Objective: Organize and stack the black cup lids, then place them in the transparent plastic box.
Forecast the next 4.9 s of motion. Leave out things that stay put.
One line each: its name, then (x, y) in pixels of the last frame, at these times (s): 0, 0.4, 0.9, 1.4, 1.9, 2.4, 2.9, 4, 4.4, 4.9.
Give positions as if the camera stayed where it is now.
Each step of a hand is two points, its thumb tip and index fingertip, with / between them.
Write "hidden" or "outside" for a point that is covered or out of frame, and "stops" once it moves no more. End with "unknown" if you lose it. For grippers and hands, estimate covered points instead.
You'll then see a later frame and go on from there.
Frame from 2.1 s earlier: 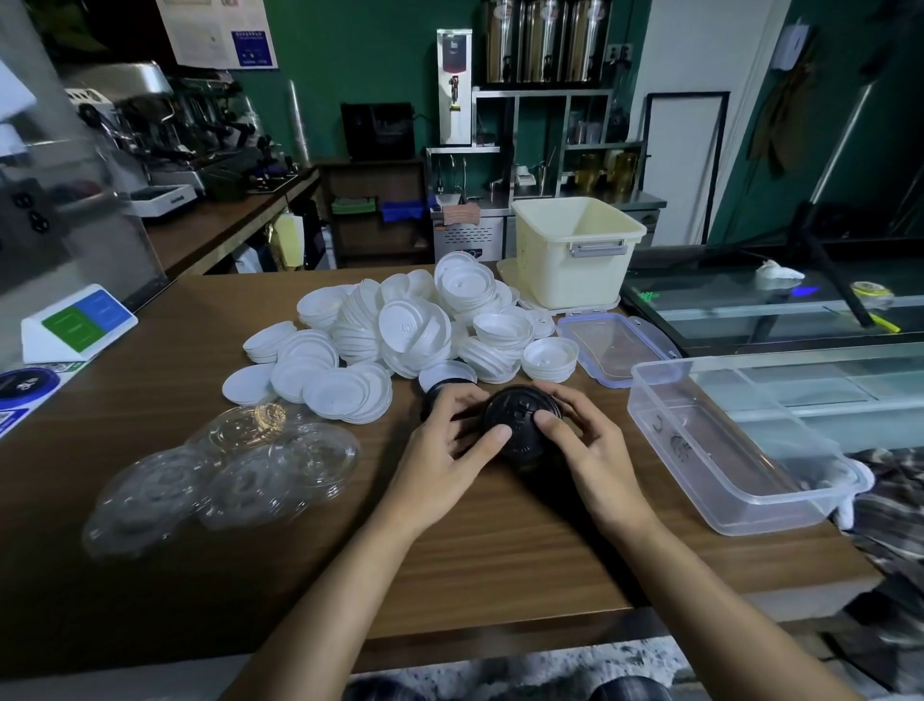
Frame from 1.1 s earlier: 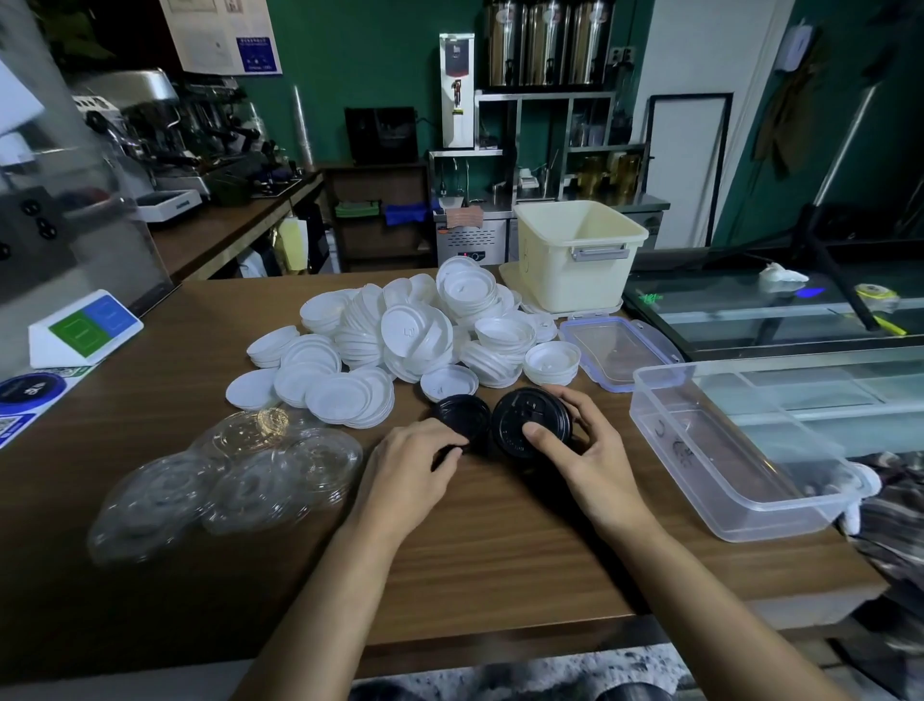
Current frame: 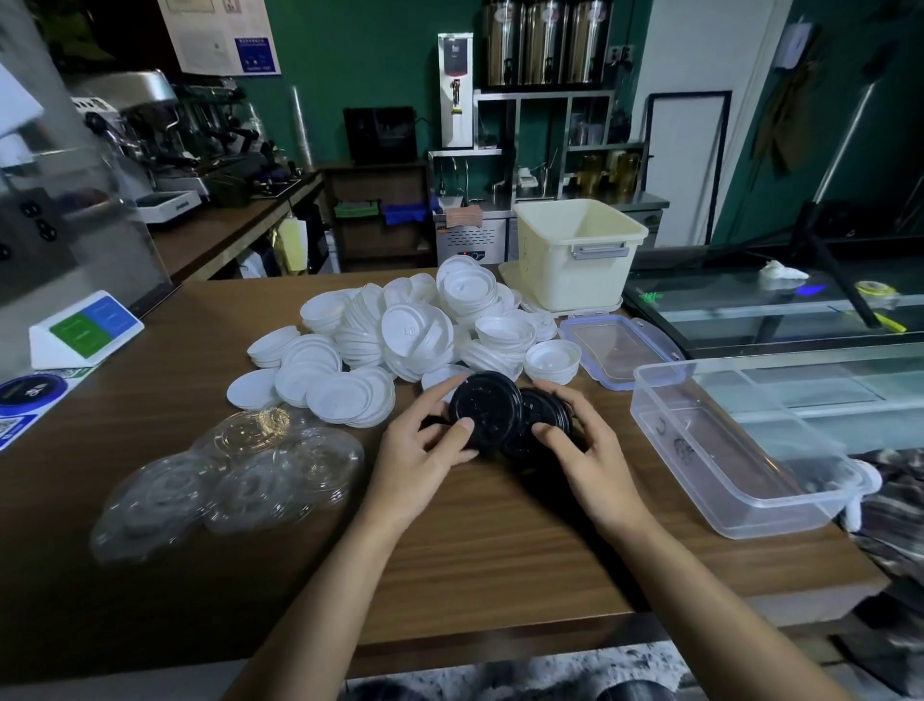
stack of black cup lids: (539, 425) (539, 425) (531, 427) (519, 436) (527, 431) stops
black cup lid: (485, 409) (489, 425) (498, 433) hidden hidden hidden hidden hidden hidden hidden
black cup lid: hidden hidden hidden (429, 421) (450, 431) (462, 412) (452, 403) (523, 432) hidden hidden
left hand: (469, 421)/(468, 379) (479, 433)/(478, 384) (508, 439)/(481, 413) (500, 432)/(496, 401) (481, 431)/(468, 404) (458, 445)/(465, 421) (417, 399)/(426, 378) (506, 400)/(507, 388) (503, 407)/(511, 392) (518, 417)/(515, 392)
right hand: (536, 426)/(532, 383) (536, 426)/(533, 387) (529, 424)/(523, 388) (530, 431)/(518, 398) (526, 435)/(530, 396) (526, 428)/(532, 392) (524, 425)/(534, 386) (533, 421)/(521, 391) (525, 429)/(523, 389) (535, 411)/(529, 392)

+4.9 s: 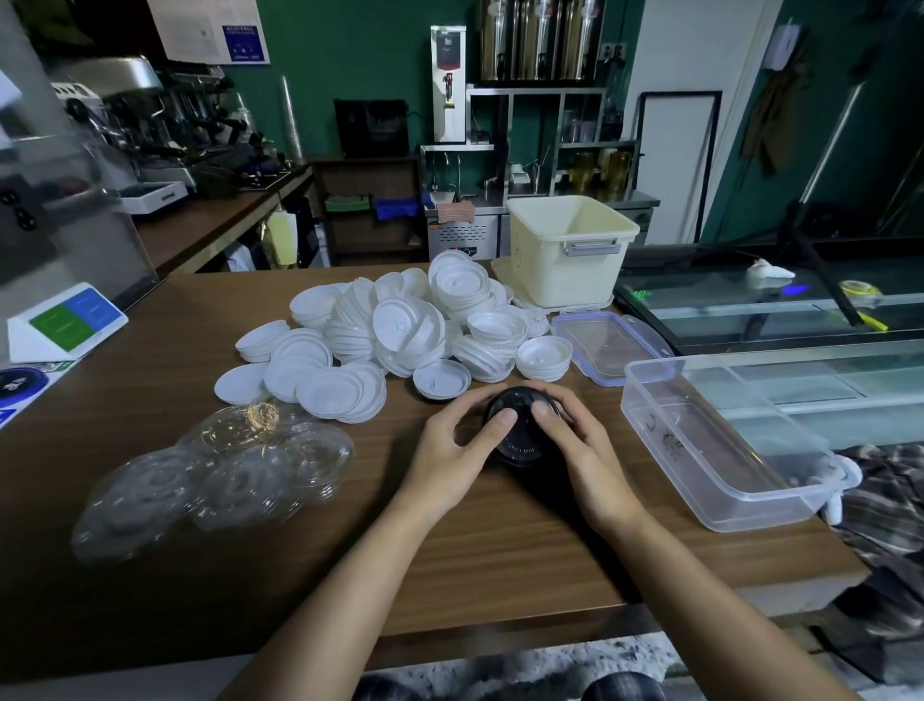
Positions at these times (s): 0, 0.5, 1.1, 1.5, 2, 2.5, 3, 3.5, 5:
stack of black cup lids: (521, 426) (524, 429) (595, 386) (709, 370) (695, 389) (683, 393) (683, 400) (687, 392) (687, 392)
left hand: (509, 412)/(507, 387) (529, 448)/(511, 389) (571, 365)/(566, 348) (723, 371)/(689, 342) (722, 402)/(695, 352) (684, 386)/(662, 359) (682, 396)/(657, 359) (461, 400)/(462, 382) (494, 392)/(507, 353)
right hand: (527, 407)/(521, 387) (535, 408)/(521, 391) (614, 353)/(594, 346) (721, 332)/(707, 348) (694, 354)/(687, 376) (694, 382)/(678, 362) (693, 392)/(677, 379) (561, 395)/(546, 374) (508, 391)/(533, 359)

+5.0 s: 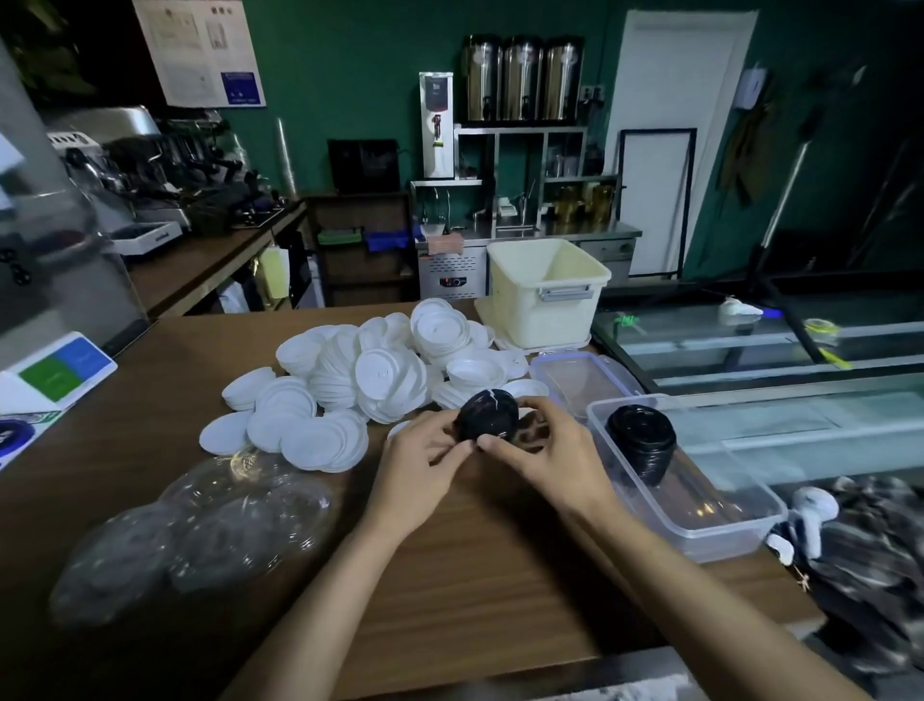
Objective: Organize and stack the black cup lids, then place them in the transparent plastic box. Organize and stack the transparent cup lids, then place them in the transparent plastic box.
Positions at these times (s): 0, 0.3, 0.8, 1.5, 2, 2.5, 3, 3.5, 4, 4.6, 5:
black cup lid: (488, 416) (541, 400) (660, 387) (646, 421) (641, 429) (645, 427) hidden hidden hidden hidden hidden
stack of transparent cup lids: hidden hidden hidden hidden hidden hidden hidden hidden (327, 505) (390, 472) (401, 464)
transparent cup lid: hidden hidden hidden hidden hidden hidden hidden (279, 522) (274, 521) (306, 515) (335, 503)
left hand: (469, 443)/(478, 408) (517, 410)/(516, 367) (642, 394)/(642, 371) (639, 417)/(631, 398) (636, 432)/(620, 410) (636, 430)/(626, 405) (492, 452)/(494, 442) (304, 547)/(289, 486) (310, 535)/(305, 489) (332, 532)/(317, 476) (360, 528)/(346, 468)
right hand: (481, 443)/(506, 411) (547, 421)/(561, 373) (676, 392)/(681, 370) (650, 428)/(647, 411) (648, 437)/(644, 426) (658, 434)/(652, 401) (514, 446)/(511, 422) (332, 513)/(336, 485) (322, 497)/(332, 474) (403, 472)/(403, 452) (410, 464)/(411, 443)

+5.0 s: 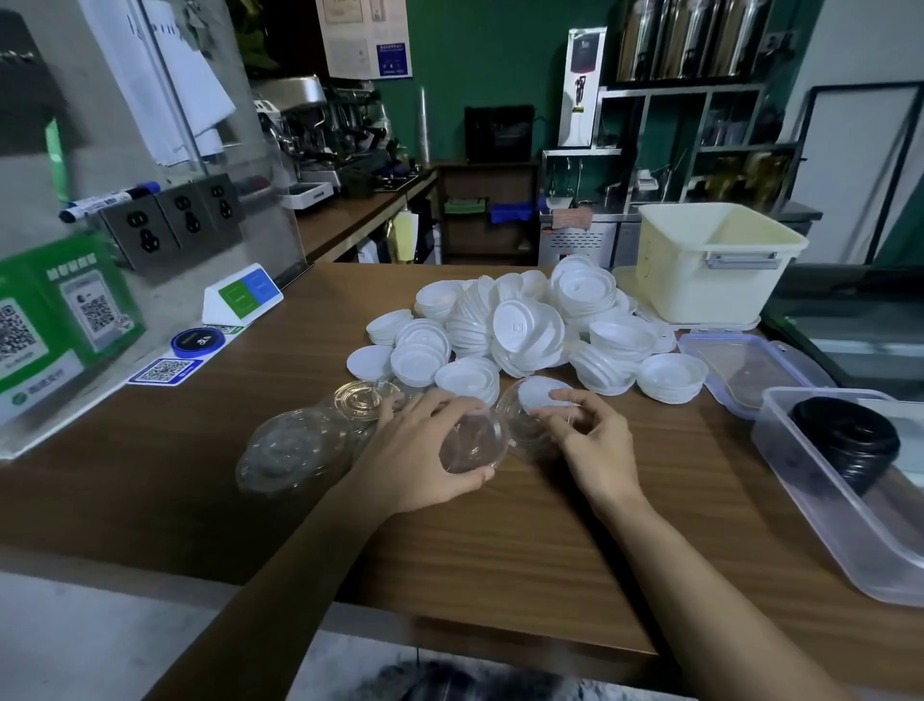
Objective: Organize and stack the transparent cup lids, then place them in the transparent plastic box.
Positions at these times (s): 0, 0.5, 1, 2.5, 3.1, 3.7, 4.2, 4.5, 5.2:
stack of transparent cup lids: (536, 416) (503, 425) (504, 429) (514, 421) (518, 413) (513, 420) (494, 433) (488, 434) (513, 424)
transparent cup lid: (471, 439) (489, 426) hidden hidden hidden hidden hidden hidden hidden
transparent cup lid: hidden (395, 445) (418, 474) (502, 422) hidden hidden hidden hidden hidden
transparent cup lid: hidden hidden hidden hidden (451, 451) (439, 454) (480, 437) (485, 434) hidden
transparent cup lid: hidden hidden hidden hidden hidden hidden (395, 400) (395, 400) (432, 434)
left hand: (493, 469)/(482, 408) (523, 471)/(494, 391) (457, 475)/(430, 405) (547, 467)/(520, 366) (475, 478)/(457, 412) (479, 474)/(452, 408) (504, 484)/(479, 421) (489, 444)/(478, 409) (459, 455)/(453, 451)
right hand: (545, 418)/(549, 396) (524, 407)/(515, 405) (517, 421)/(519, 404) (532, 406)/(531, 379) (535, 403)/(540, 370) (534, 403)/(537, 375) (519, 410)/(511, 387) (509, 413)/(509, 388) (540, 410)/(535, 387)

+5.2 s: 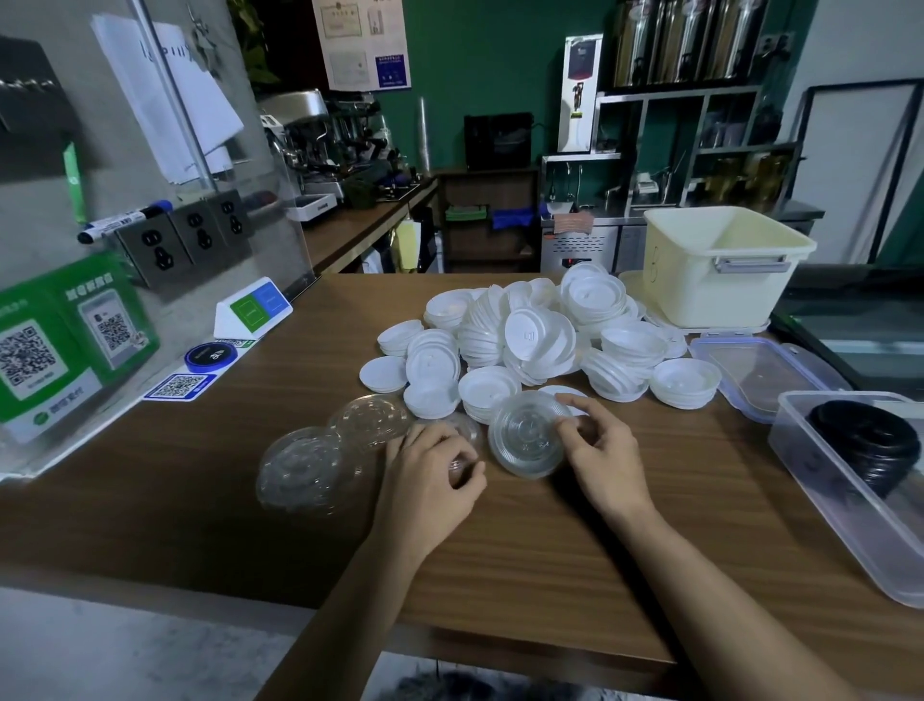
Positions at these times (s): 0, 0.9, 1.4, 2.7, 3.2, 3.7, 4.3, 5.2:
stack of transparent cup lids: (530, 434) (545, 429) (521, 435) stops
transparent cup lid: (450, 445) (469, 452) (495, 457) hidden hidden hidden hidden hidden
transparent cup lid: (368, 421) (368, 421) (368, 421) (368, 421) (371, 420) (395, 416) (480, 446) hidden
left hand: (477, 466)/(471, 461) (498, 478)/(460, 419) (526, 493)/(493, 421) (540, 487)/(516, 417) (410, 434)/(374, 409) (421, 428)/(389, 394) (509, 482)/(485, 417) (414, 426)/(374, 399)
right hand: (556, 419)/(550, 396) (569, 419)/(569, 396) (544, 414)/(540, 393) (529, 421)/(525, 397) (531, 427)/(531, 399) (534, 420)/(536, 386) (543, 411)/(531, 393) (543, 419)/(536, 392)

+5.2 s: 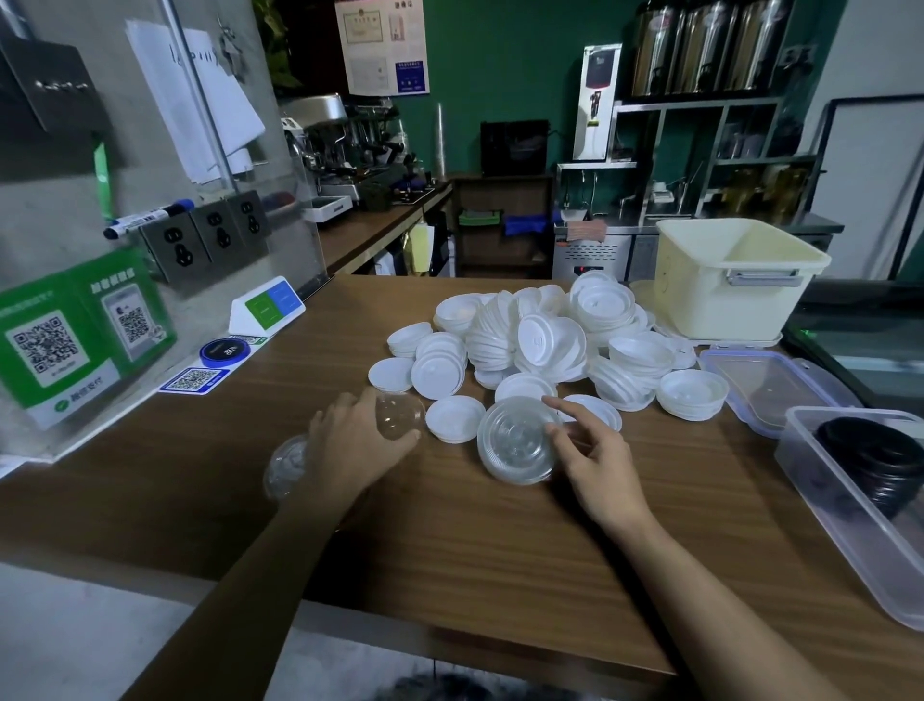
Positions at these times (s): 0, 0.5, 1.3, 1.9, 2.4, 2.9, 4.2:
stack of transparent cup lids: (518, 441) (511, 445) (441, 447) (503, 442) stops
transparent cup lid: (396, 416) (502, 445) hidden hidden hidden hidden hidden
transparent cup lid: (296, 468) (296, 468) (265, 501) (390, 479) (483, 461) hidden hidden
transparent cup lid: hidden hidden hidden hidden (381, 467) (410, 465) hidden
left hand: (420, 427)/(381, 399) (522, 490)/(509, 420) (377, 504)/(343, 437) (462, 488)/(427, 425) (531, 483)/(505, 419) (436, 492)/(412, 429) (433, 480)/(400, 433)
right hand: (548, 425)/(542, 398) (537, 425)/(532, 401) (456, 441)/(460, 410) (519, 436)/(525, 402) (518, 436)/(518, 410) (523, 434)/(524, 412) (530, 433)/(526, 407)

